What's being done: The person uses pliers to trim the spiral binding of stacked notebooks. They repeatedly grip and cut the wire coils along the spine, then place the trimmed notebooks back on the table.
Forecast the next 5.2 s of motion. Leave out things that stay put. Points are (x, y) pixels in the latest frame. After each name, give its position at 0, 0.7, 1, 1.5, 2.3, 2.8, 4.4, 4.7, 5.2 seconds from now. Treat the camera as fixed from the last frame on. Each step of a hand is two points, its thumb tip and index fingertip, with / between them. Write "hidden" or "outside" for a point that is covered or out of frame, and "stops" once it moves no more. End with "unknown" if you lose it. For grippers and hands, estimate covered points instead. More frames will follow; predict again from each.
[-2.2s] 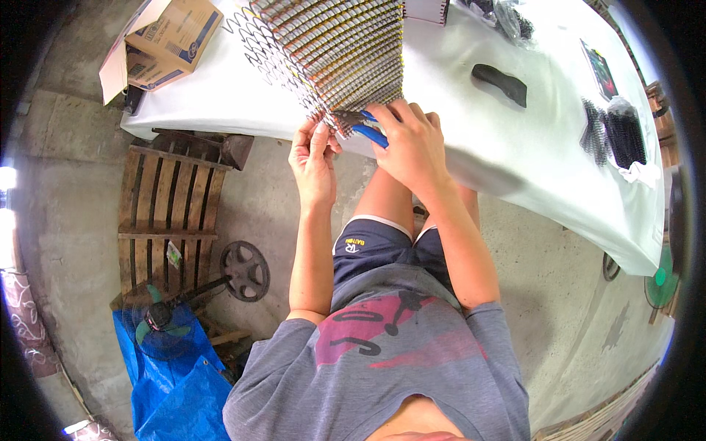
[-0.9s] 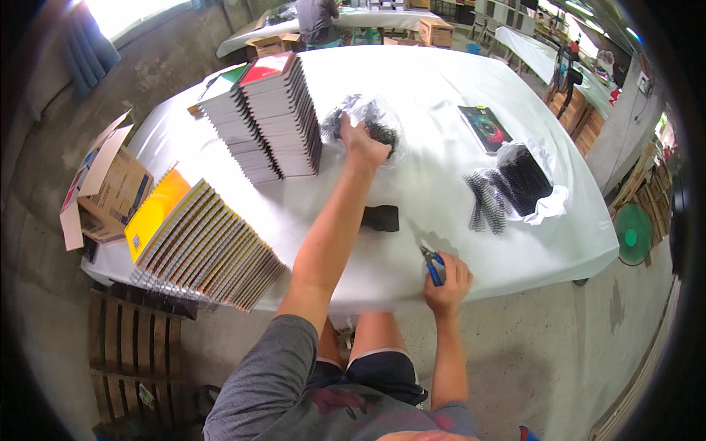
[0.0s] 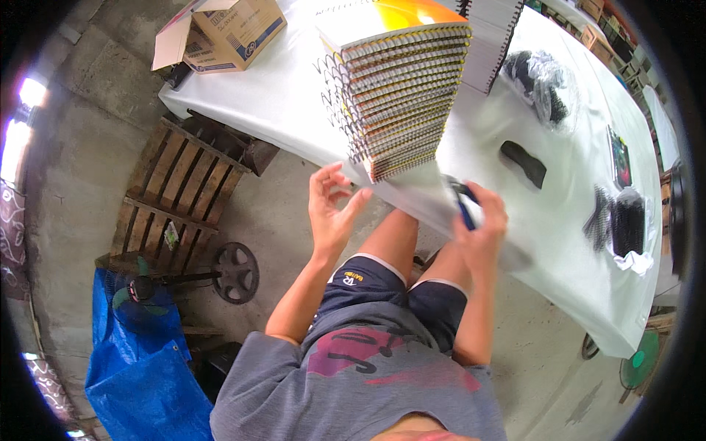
blue-handled cutting pliers: (462, 200) (395, 173) (393, 174) (396, 174) (393, 173) (402, 171) (397, 164) (402, 162) (403, 162)
left hand: (368, 191)/(346, 168) (360, 150)/(356, 141) (365, 157)/(356, 146) (365, 160)/(359, 152) (365, 165)/(357, 157) (325, 170)/(337, 161) (349, 149)/(352, 145) (351, 145)/(353, 139) (355, 143)/(359, 138)
right hand: (464, 216)/(476, 187) (406, 190)/(407, 158) (409, 188)/(405, 161) (414, 189)/(409, 161) (408, 187)/(404, 160) (412, 186)/(413, 156) (408, 180)/(412, 148) (414, 177)/(417, 145) (409, 174)/(410, 149)

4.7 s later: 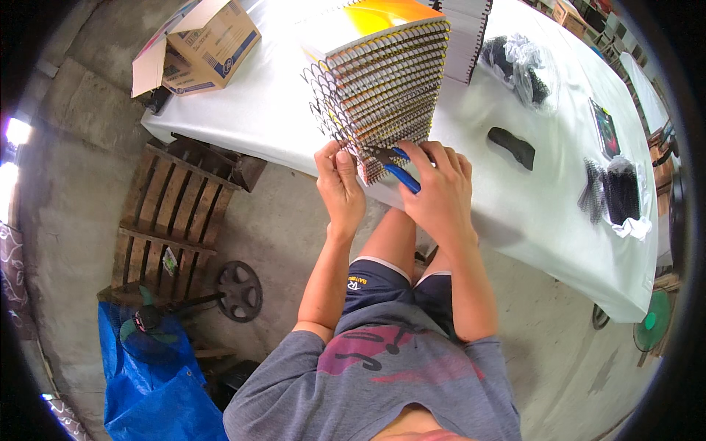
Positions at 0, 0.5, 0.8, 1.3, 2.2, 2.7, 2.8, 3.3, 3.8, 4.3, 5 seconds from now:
blue-handled cutting pliers: (393, 163) (393, 163) (393, 164) (393, 161) (436, 191) (394, 204) (421, 180) (433, 152) (390, 222) (428, 253) (398, 158)
bunch of black coil clippings: hidden hidden hidden hidden (404, 217) (534, 107) (535, 86) hidden hidden hidden hidden
left hand: (340, 152)/(341, 147) (343, 150)/(346, 145) (347, 149)/(346, 144) (346, 152)/(345, 145) (397, 206)/(410, 210) (533, 91)/(540, 97) (530, 71)/(535, 75) (535, 54)/(524, 50) (588, 167)/(592, 159) (422, 256)/(422, 245) (348, 142)/(337, 128)
right hand: (406, 177)/(405, 145) (401, 174)/(399, 149) (407, 174)/(402, 151) (409, 175)/(403, 141) (416, 211)/(413, 182) (400, 224)/(411, 189) (426, 200)/(437, 165) (450, 170)/(455, 142) (405, 240)/(404, 208) (422, 272)/(412, 236) (410, 182)/(411, 141)

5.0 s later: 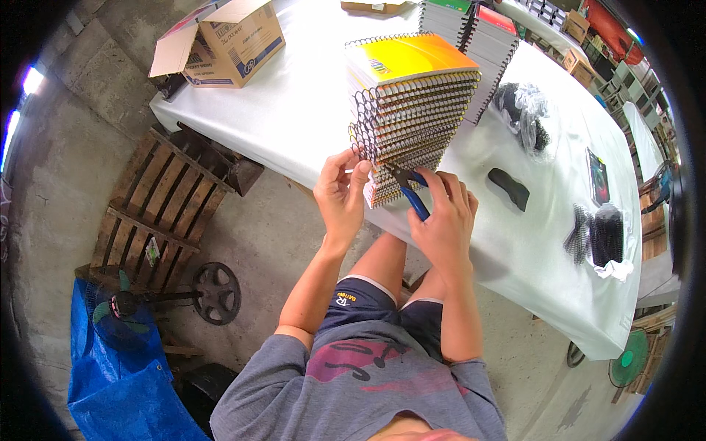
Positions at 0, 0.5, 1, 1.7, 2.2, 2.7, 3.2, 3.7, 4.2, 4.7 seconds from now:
blue-handled cutting pliers: (408, 185) (400, 186) (397, 183) (398, 183) (421, 193) (409, 183) (399, 177) (401, 175) (409, 176) (403, 174)
left hand: (365, 164)/(356, 148) (369, 169)/(344, 141) (366, 168)/(338, 140) (358, 172)/(329, 147) (348, 169)/(345, 151) (364, 151)/(357, 153) (361, 155)/(356, 150) (363, 156)/(357, 152) stops
right hand: (415, 209)/(423, 171) (404, 205)/(411, 172) (404, 204)/(412, 170) (407, 198)/(412, 171) (420, 214)/(428, 178) (415, 204)/(425, 169) (406, 196)/(416, 163) (409, 189)/(418, 166) (418, 192)/(427, 160) (408, 186)/(418, 163)

